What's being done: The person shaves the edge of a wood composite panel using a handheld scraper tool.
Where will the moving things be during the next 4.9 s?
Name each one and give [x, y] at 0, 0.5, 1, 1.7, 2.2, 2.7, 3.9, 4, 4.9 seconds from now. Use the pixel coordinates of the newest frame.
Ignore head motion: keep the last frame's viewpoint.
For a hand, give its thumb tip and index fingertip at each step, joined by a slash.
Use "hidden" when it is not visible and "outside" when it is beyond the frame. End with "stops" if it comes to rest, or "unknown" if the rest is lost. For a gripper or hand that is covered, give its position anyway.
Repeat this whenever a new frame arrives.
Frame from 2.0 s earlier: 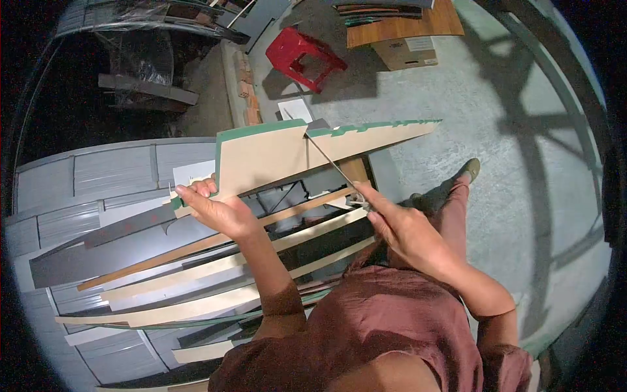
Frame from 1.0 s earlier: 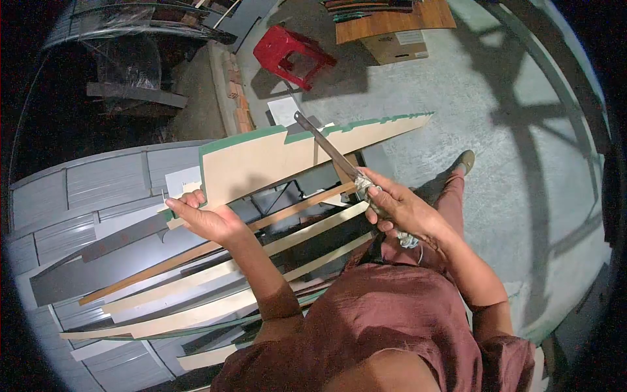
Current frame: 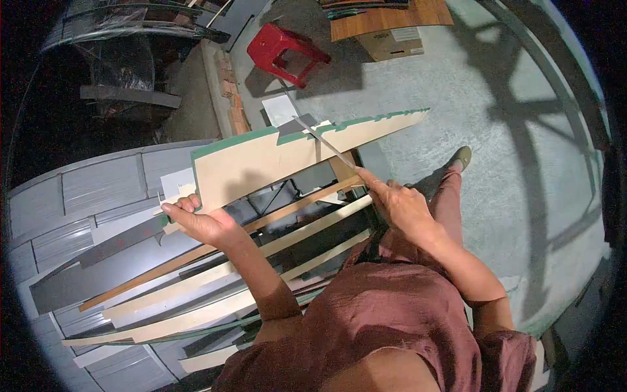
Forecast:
metal scraper blade with cloth-wrapped handle: [344, 159] [355, 157] [356, 150] [362, 154] [365, 156] [365, 154] [356, 151] [357, 150] [370, 148]
left hand: [164, 209]/[181, 210] [167, 211]/[185, 212] [168, 211]/[183, 211] [168, 208]/[185, 211] [169, 209]/[185, 210] [169, 209]/[184, 209] [176, 210]/[189, 205] [179, 206]/[191, 205] [180, 209]/[199, 210]
right hand: [376, 195]/[363, 167] [396, 190]/[369, 164] [384, 183]/[371, 155] [381, 177]/[375, 153] [385, 168]/[374, 156] [385, 165]/[371, 153] [378, 169]/[369, 155] [378, 169]/[370, 154] [401, 172]/[382, 151]

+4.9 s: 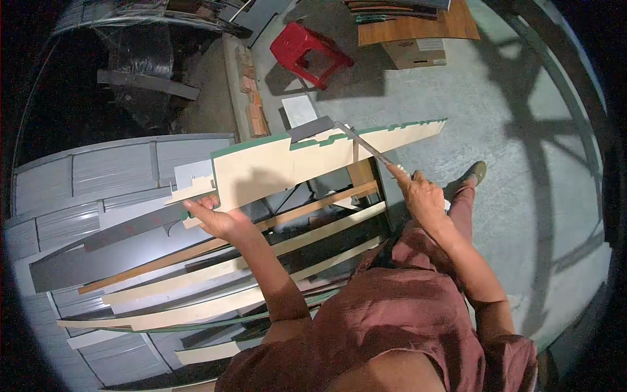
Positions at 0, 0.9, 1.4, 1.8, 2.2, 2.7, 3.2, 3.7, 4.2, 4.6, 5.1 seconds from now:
metal scraper blade with cloth-wrapped handle: [382, 159] [381, 155] [385, 155] [407, 152] [414, 153] [411, 153] [412, 153] [412, 153] [413, 154] [413, 154] [419, 152]
right hand: [412, 186]/[394, 163] [402, 183]/[395, 160] [406, 183]/[398, 161] [420, 175]/[415, 156] [425, 163]/[420, 156] [424, 162]/[416, 155] [424, 162]/[417, 154] [426, 163]/[419, 155] [426, 162]/[419, 155] [427, 164]/[420, 157] [432, 169]/[423, 154]

